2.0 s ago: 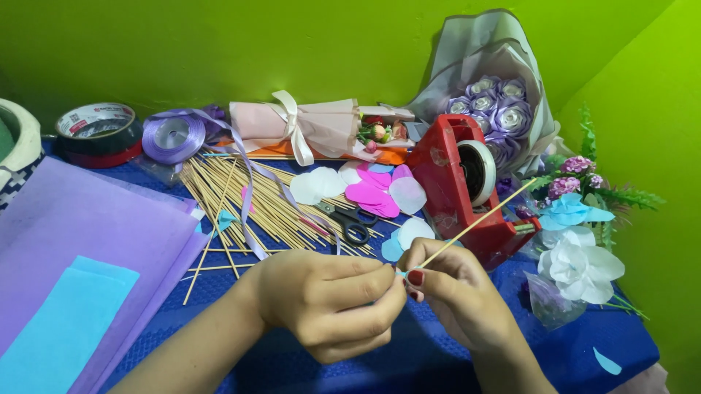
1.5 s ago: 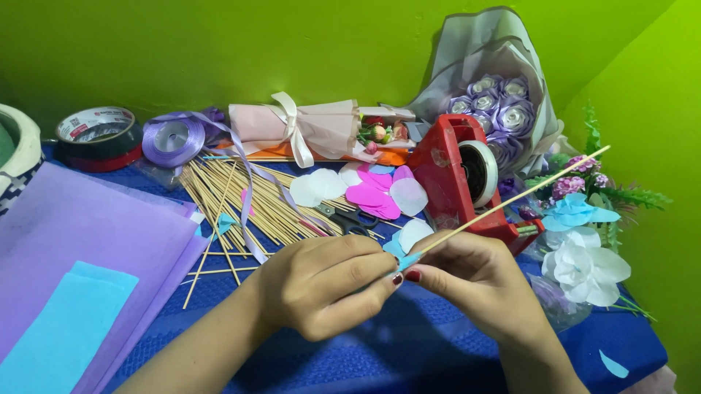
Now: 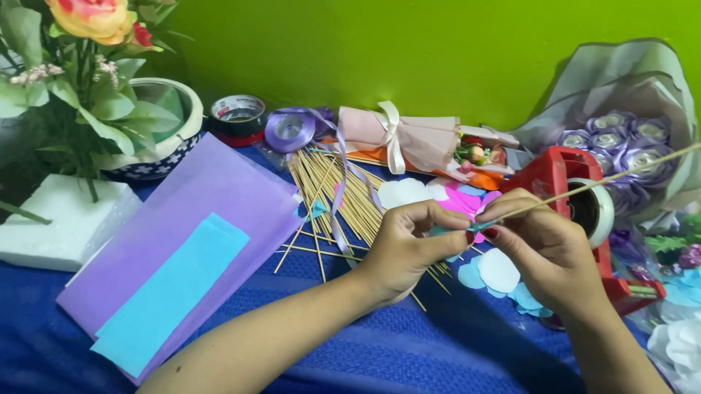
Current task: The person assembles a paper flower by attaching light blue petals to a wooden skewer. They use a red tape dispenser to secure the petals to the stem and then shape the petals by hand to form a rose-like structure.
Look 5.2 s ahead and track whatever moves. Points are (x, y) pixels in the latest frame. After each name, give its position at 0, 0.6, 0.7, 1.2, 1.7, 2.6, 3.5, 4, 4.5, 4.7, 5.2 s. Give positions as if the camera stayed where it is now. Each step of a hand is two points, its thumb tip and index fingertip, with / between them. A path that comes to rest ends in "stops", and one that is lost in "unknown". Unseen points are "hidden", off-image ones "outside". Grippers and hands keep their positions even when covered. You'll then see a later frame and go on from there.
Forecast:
wooden skewer with light blue paper petals: (572, 193) (530, 202) (526, 204) (508, 204) (513, 204) (560, 214) (580, 267) (537, 268) (540, 290) (522, 252) (488, 249)
left hand: (470, 240)/(464, 228) (440, 205)/(452, 212) (443, 208)/(450, 213) (429, 221)/(443, 203) (449, 218)/(452, 203) (463, 225)/(463, 224) (460, 217)/(455, 221) (458, 210)/(444, 205) (453, 205)/(439, 211) (423, 178)/(417, 188) (428, 185)/(409, 192)
right hand: (492, 232)/(478, 220) (478, 234)/(473, 232) (476, 233)/(470, 232) (474, 226)/(461, 221) (487, 218)/(477, 230) (502, 220)/(497, 214) (490, 229)/(496, 227) (502, 234)/(484, 216) (488, 239)/(466, 222) (517, 245)/(482, 230) (485, 249)/(459, 235)

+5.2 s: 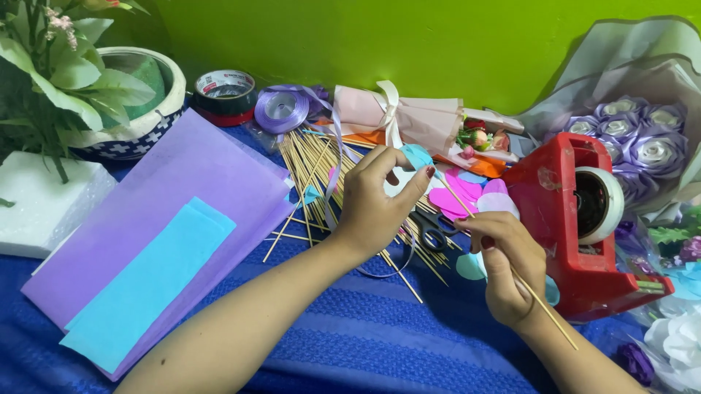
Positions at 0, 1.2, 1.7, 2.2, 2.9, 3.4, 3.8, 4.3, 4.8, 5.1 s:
wooden skewer with light blue paper petals: (491, 241) (475, 242) (480, 239) (473, 242) (480, 226) (499, 241) (482, 240) (467, 234) stops
left hand: (428, 171)/(408, 179) (417, 157)/(399, 174) (414, 164)/(403, 176) (421, 169)/(405, 172) (411, 161)/(399, 147) (423, 175)/(415, 146) (410, 170)/(410, 146) (407, 169)/(407, 134) (408, 157)/(399, 134) (408, 157)/(397, 139)
right hand: (488, 241)/(460, 225) (478, 248)/(445, 242) (478, 241)/(449, 234) (469, 246)/(440, 238) (485, 234)/(476, 223) (484, 230)/(467, 221) (483, 238)/(455, 227) (475, 235)/(453, 231) (474, 250)/(452, 241) (474, 244)/(457, 236)

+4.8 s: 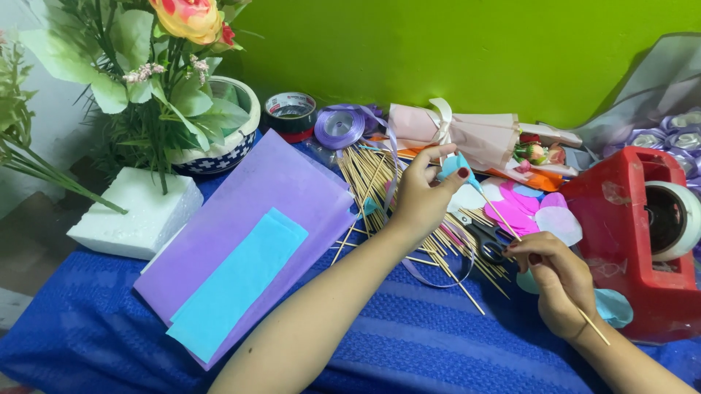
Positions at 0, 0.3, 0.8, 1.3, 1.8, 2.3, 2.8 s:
wooden skewer with light blue paper petals: (525, 245) (527, 244) (537, 236) (562, 240) (567, 246) stops
left hand: (467, 171)/(456, 149) (467, 171)/(454, 154) (468, 167)/(458, 149) (469, 191)/(474, 177) (460, 196)/(460, 199) (463, 192)/(469, 178) (460, 201)/(469, 195)
right hand: (536, 262)/(512, 253) (537, 257)/(517, 248) (550, 243)/(535, 238) (575, 247)/(557, 242) stops

